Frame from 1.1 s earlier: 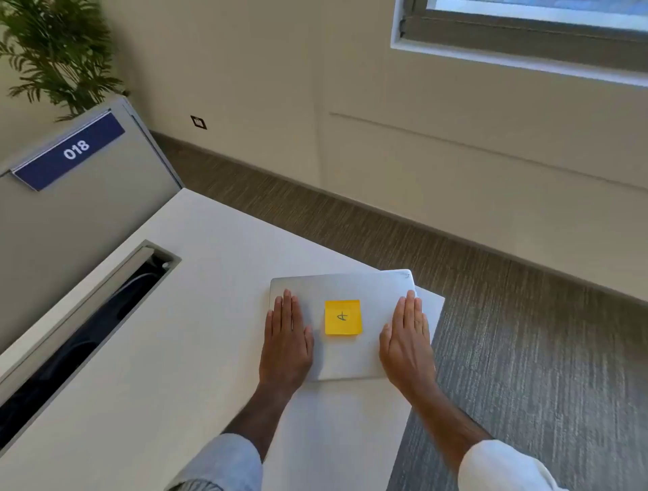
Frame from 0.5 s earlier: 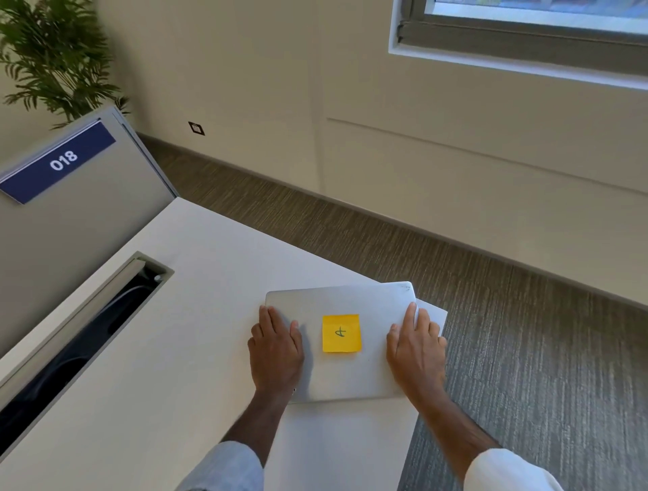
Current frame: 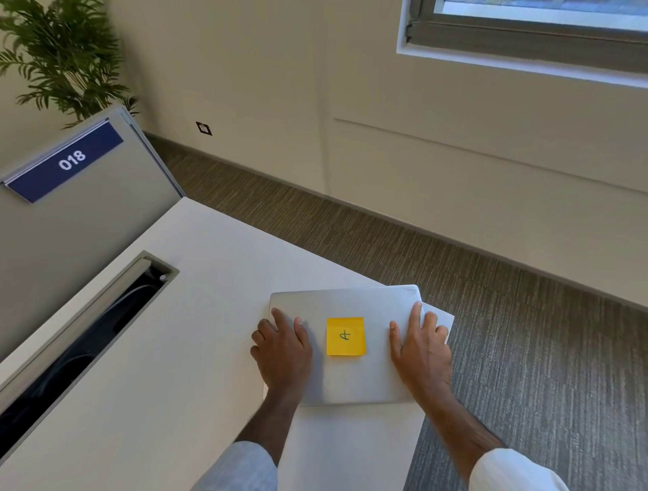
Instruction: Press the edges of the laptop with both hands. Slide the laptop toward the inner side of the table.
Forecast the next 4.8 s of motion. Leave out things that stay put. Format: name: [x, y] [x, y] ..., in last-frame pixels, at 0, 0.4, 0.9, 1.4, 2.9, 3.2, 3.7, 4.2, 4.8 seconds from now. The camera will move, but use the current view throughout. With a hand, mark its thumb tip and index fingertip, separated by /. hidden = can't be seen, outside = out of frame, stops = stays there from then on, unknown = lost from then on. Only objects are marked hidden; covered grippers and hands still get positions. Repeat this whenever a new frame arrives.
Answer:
silver laptop with yellow sticky note: [346, 344] [346, 344] [350, 346] [350, 355] [234, 441] [192, 483] outside outside outside
left hand: [297, 325]/[277, 321] [301, 316]/[277, 317] [306, 316]/[278, 308] [304, 324]/[275, 315] [160, 427]/[128, 420] [105, 477]/[71, 473] outside outside outside
right hand: [394, 329]/[421, 314] [391, 328]/[421, 314] [395, 327]/[423, 311] [398, 334]/[427, 315] [283, 401]/[315, 364] [242, 434]/[275, 390] outside/[192, 460] outside outside

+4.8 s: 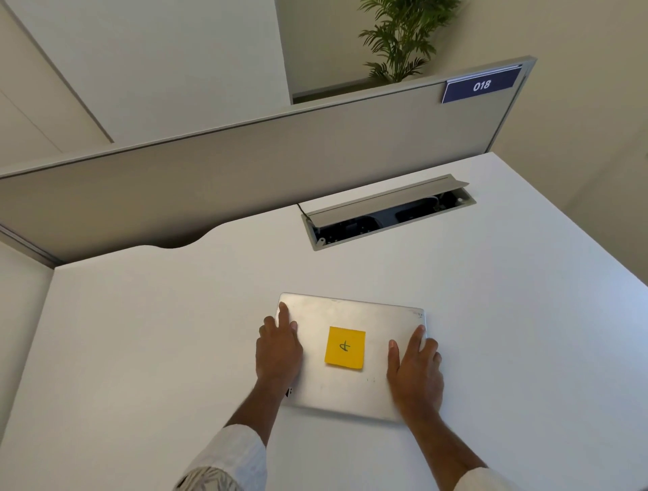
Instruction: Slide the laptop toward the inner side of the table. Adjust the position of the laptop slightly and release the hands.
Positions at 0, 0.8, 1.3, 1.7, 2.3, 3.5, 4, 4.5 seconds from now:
silver laptop with yellow sticky note: [346, 355] [344, 358] [343, 358] [344, 358] [344, 360] [328, 360] stops
left hand: [290, 325]/[279, 307] [288, 332]/[277, 313] [290, 350]/[282, 321] [297, 335]/[279, 320] [310, 333]/[278, 318] [285, 351]/[245, 344] [278, 359]/[240, 350] [283, 358]/[245, 347]
right hand: [392, 350]/[421, 337] [392, 346]/[421, 334] [391, 347]/[419, 334] [391, 354]/[419, 335] [391, 356]/[416, 337] [372, 334]/[387, 307] stops

